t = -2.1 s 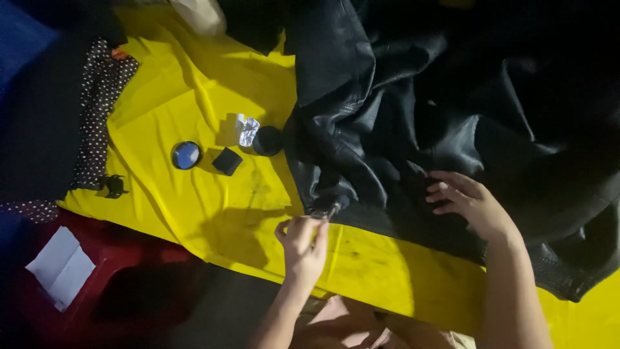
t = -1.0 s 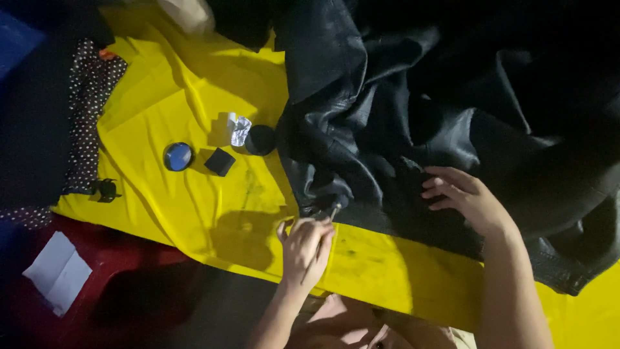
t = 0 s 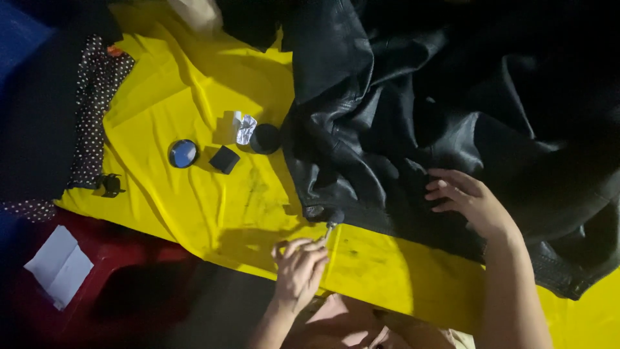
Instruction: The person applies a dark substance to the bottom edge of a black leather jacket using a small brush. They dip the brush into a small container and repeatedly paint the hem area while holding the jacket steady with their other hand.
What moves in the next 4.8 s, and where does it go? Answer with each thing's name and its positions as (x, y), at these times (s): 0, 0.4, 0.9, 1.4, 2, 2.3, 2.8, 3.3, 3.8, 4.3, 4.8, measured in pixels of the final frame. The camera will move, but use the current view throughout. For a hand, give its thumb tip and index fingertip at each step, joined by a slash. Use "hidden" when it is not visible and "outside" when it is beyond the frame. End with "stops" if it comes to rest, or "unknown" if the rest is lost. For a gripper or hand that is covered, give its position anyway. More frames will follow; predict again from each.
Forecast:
small wooden-handled brush: (318, 252) (300, 262) (335, 260) (329, 255) (296, 215) (315, 209) (321, 211) (319, 210) (316, 208) (281, 181) (244, 176)
left hand: (327, 256)/(324, 254) (312, 260)/(313, 258) (340, 267)/(341, 269) (336, 259)/(336, 257) (315, 219)/(317, 211) (326, 217)/(330, 209) (330, 217)/(333, 209) (331, 213)/(331, 208) (329, 210)/(328, 207) (295, 186)/(297, 185) (248, 182)/(253, 177)

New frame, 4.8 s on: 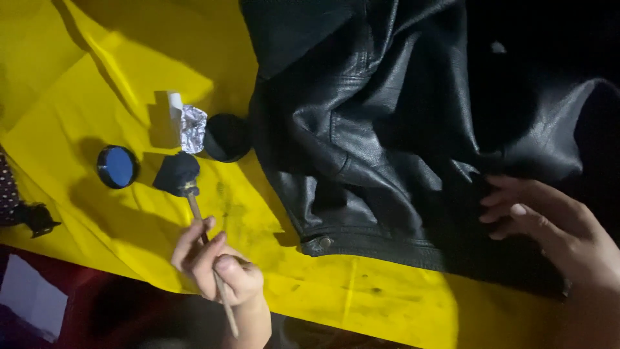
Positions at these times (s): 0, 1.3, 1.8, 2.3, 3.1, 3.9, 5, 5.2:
small wooden-handled brush: (207, 244) (215, 224) (310, 297) (388, 310) (458, 339) (373, 321) (423, 307) (427, 315)
left hand: (216, 258)/(223, 237) (215, 234)/(218, 208) outside/(318, 316) (401, 327)/(400, 320) (478, 338)/(467, 332) (375, 346)/(379, 331) (432, 320)/(432, 301) (442, 336)/(441, 330)
right hand: (513, 209)/(491, 180) (514, 207)/(491, 179) (515, 207)/(492, 180) (530, 220)/(503, 187) (530, 221)/(502, 189) stops

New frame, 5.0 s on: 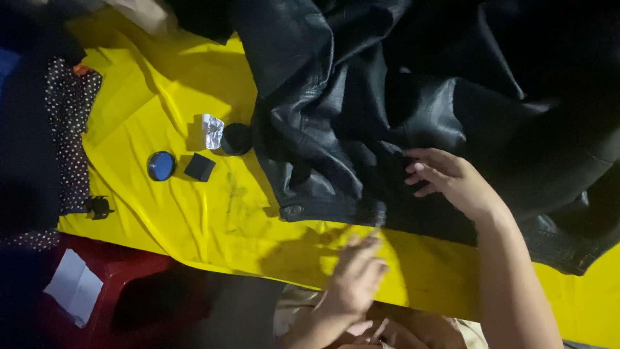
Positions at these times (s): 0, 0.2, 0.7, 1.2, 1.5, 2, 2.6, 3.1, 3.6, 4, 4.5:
small wooden-handled brush: (368, 254) (361, 246) (359, 257) (374, 272) (305, 244) (317, 246) (340, 243) (329, 237) (335, 243) (346, 247) (356, 260)
left hand: (374, 263)/(376, 249) (372, 260)/(372, 257) (355, 275)/(356, 274) (385, 281)/(377, 273) (302, 241)/(317, 243) (330, 245)/(328, 241) (351, 253)/(348, 253) (334, 231)/(332, 228) (342, 250)/(342, 246) (354, 245)/(350, 247) (364, 250)/(359, 247)
right hand: (418, 168)/(405, 155) (419, 169)/(407, 154) (420, 167)/(407, 153) (417, 168)/(406, 154) (420, 169)/(407, 154) (418, 167)/(404, 153) (420, 168)/(407, 153) (418, 169)/(405, 154) (384, 175)/(383, 154) (376, 179)/(381, 170) (380, 181)/(388, 181)

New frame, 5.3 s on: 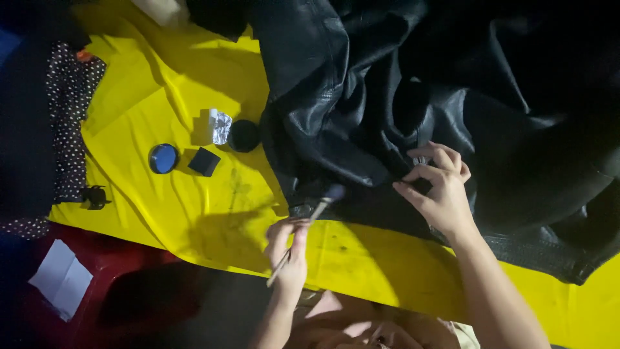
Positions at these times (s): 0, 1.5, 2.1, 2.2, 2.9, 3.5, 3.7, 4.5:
small wooden-handled brush: (304, 233) (292, 248) (282, 244) (303, 246) (323, 238) (302, 244) (272, 248) (274, 235)
left hand: (307, 229)/(309, 226) (304, 243)/(300, 239) (291, 239)/(296, 233) (309, 245)/(310, 237) (335, 237)/(335, 232) (310, 239)/(310, 235) (280, 243)/(282, 236) (278, 234)/(282, 228)

